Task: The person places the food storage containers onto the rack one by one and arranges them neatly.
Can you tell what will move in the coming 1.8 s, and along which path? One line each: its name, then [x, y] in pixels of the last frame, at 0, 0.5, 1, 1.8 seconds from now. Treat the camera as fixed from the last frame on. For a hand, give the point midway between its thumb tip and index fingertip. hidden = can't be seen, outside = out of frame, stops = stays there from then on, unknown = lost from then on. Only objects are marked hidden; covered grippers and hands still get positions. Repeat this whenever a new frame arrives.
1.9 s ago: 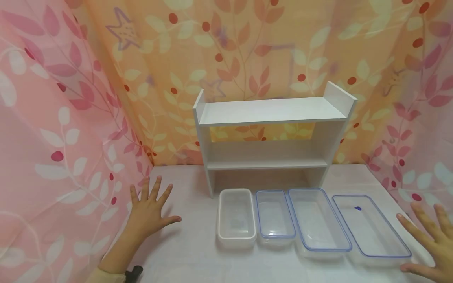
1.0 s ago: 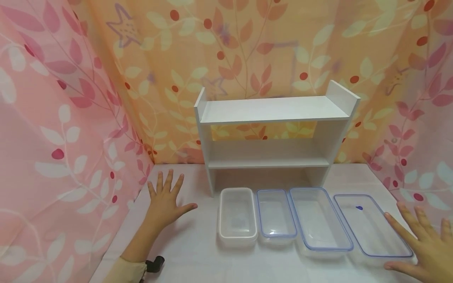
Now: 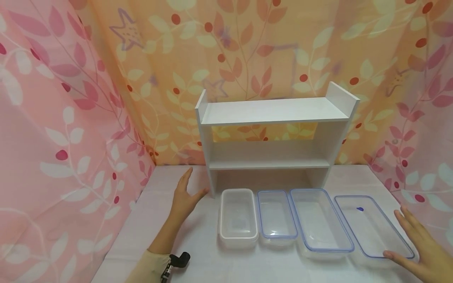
left hand: [199, 180] [205, 176] [211, 173] [210, 173]

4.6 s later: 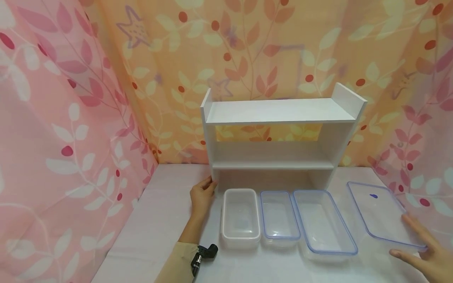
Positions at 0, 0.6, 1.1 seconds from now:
clear container with blue-rimmed lid and blue vent: [384, 218] [384, 205] [371, 202]
right hand: [401, 231] [402, 222] [391, 220]

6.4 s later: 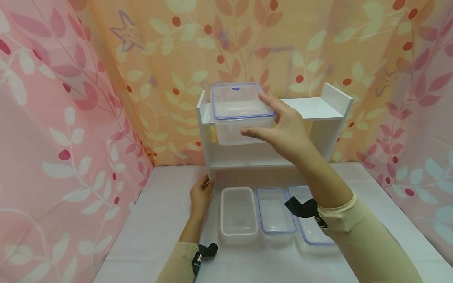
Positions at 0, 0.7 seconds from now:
right hand: [250, 111] [243, 102]

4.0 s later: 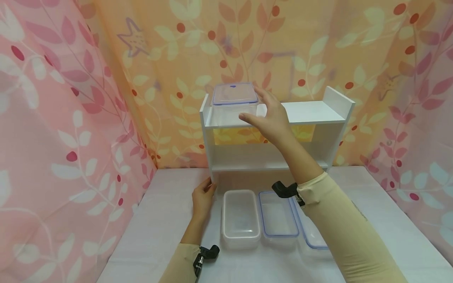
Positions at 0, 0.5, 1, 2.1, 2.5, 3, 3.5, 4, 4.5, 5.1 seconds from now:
right hand: [245, 99] [253, 110] [263, 122] [288, 156] [296, 165] [306, 175] [315, 184] [323, 191] [327, 197] [327, 203]

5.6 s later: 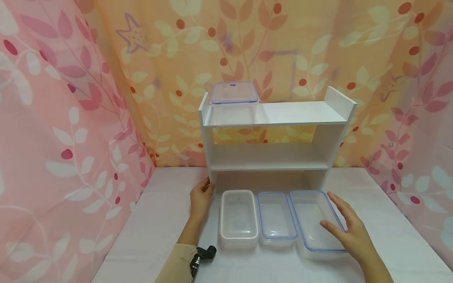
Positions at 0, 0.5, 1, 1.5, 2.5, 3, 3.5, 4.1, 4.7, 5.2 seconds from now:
right hand: [327, 210] [328, 215] [329, 221] [330, 228] [330, 239] [331, 241] [330, 240] [332, 238] [334, 237] [337, 233]

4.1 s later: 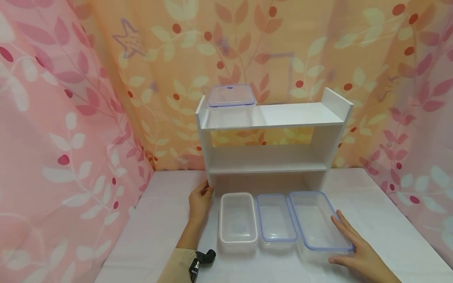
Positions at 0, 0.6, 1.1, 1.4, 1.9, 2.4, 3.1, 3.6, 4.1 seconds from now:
large clear container with thick blue-rimmed lid: [320, 225] [322, 223] [324, 220] [325, 217] [325, 213] [326, 205] [339, 187] [344, 176] [348, 163]
right hand: [332, 240] [334, 239] [337, 235] [339, 232] [340, 228] [343, 221] [360, 202] [367, 190] [373, 179]

